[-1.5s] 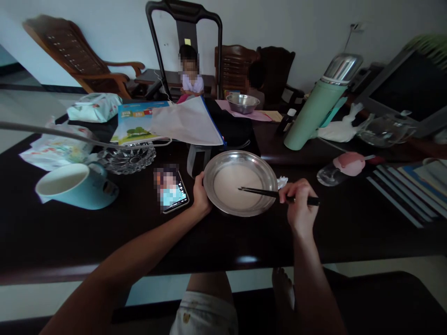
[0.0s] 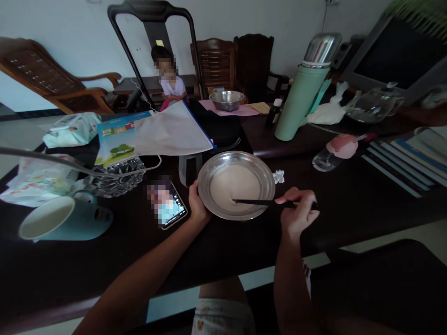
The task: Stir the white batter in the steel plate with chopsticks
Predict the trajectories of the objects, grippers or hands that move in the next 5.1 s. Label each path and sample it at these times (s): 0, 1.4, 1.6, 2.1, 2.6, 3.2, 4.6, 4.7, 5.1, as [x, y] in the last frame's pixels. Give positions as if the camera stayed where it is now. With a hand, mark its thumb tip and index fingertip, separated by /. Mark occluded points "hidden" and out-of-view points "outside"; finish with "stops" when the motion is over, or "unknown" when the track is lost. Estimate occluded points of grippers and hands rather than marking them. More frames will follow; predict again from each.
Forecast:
pair of black chopsticks: [275, 203] [266, 198] [275, 204] [274, 196] [276, 202] [273, 193] [272, 201] [265, 195] [265, 196]
right hand: [304, 191]/[287, 203] [282, 192]/[272, 201] [316, 199]/[292, 206] [292, 190]/[292, 195] [297, 193]/[293, 199] [291, 193]/[282, 196] [299, 192]/[287, 203] [284, 190]/[277, 199] [282, 192]/[274, 201]

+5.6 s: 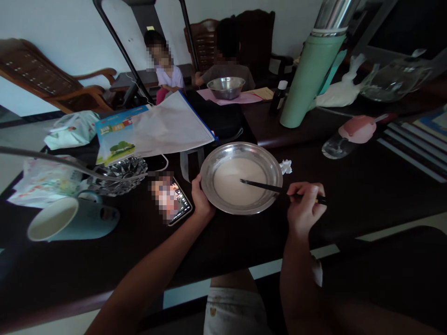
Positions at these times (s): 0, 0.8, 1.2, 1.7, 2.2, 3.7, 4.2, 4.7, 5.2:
pair of black chopsticks: [284, 191] [281, 194] [281, 194] [270, 192] [280, 188] [279, 189] [284, 195] [272, 194] [279, 190]
right hand: [311, 184]/[297, 197] [306, 185]/[291, 197] [308, 185]/[293, 198] [290, 184]/[278, 197] [298, 183]/[286, 195] [297, 185]/[283, 196] [310, 186]/[292, 202] [294, 185]/[280, 199] [298, 185]/[283, 197]

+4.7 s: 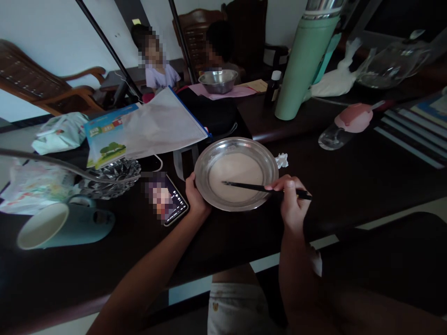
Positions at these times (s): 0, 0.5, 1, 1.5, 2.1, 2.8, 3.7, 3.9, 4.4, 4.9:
pair of black chopsticks: [267, 189] [275, 185] [276, 191] [268, 187] [275, 190] [276, 190] [271, 185] [272, 190] [274, 184] [278, 191]
right hand: [289, 179]/[276, 194] [293, 179]/[279, 191] [299, 179]/[282, 195] [284, 180]/[271, 193] [298, 181]/[280, 196] [298, 181]/[279, 196] [287, 180]/[272, 189] [293, 180]/[275, 193] [293, 179]/[276, 190] [302, 180]/[280, 194]

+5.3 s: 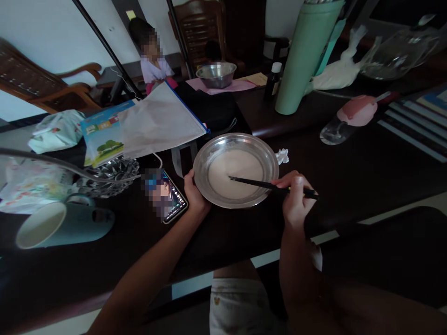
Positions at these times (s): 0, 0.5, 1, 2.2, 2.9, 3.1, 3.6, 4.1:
pair of black chopsticks: [274, 186] [275, 181] [278, 188] [267, 181] [266, 181] [274, 187] [269, 180] [273, 185]
right hand: [297, 176]/[278, 190] [293, 176]/[276, 188] [301, 176]/[280, 192] [283, 176]/[269, 187] [280, 177]/[268, 187] [295, 177]/[275, 191] [284, 176]/[270, 187] [294, 177]/[274, 190]

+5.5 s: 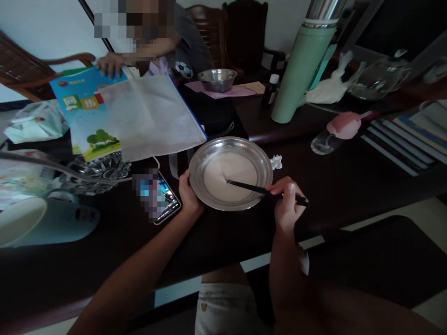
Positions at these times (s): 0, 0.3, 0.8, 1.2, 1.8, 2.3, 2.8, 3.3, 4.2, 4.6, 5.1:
pair of black chopsticks: [267, 192] [268, 188] [258, 188] [258, 186] [266, 192] [261, 187] [269, 189] [259, 189] [269, 188] [269, 188] [262, 190]
right hand: [289, 183]/[270, 196] [289, 182]/[270, 193] [275, 182]/[262, 194] [274, 183]/[260, 193] [287, 183]/[268, 196] [275, 183]/[262, 194] [291, 181]/[271, 194] [277, 182]/[263, 195] [292, 181]/[272, 193] [292, 181]/[271, 193] [282, 181]/[265, 194]

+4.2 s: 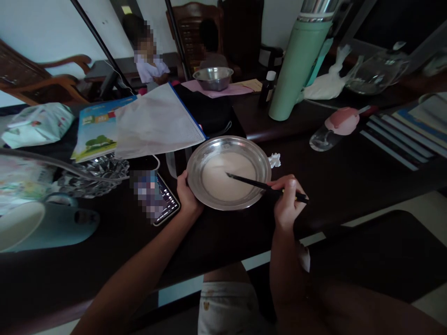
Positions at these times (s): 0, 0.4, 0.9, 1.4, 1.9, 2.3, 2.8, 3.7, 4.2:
pair of black chopsticks: [267, 187] [268, 186] [261, 189] [260, 185] [268, 190] [268, 192] [258, 189] [270, 191] [256, 189]
right hand: [290, 179]/[270, 192] [290, 180]/[270, 192] [280, 179]/[264, 193] [276, 180]/[262, 191] [293, 181]/[271, 194] [294, 181]/[272, 196] [276, 181]/[262, 193] [294, 181]/[272, 194] [271, 182]/[259, 193]

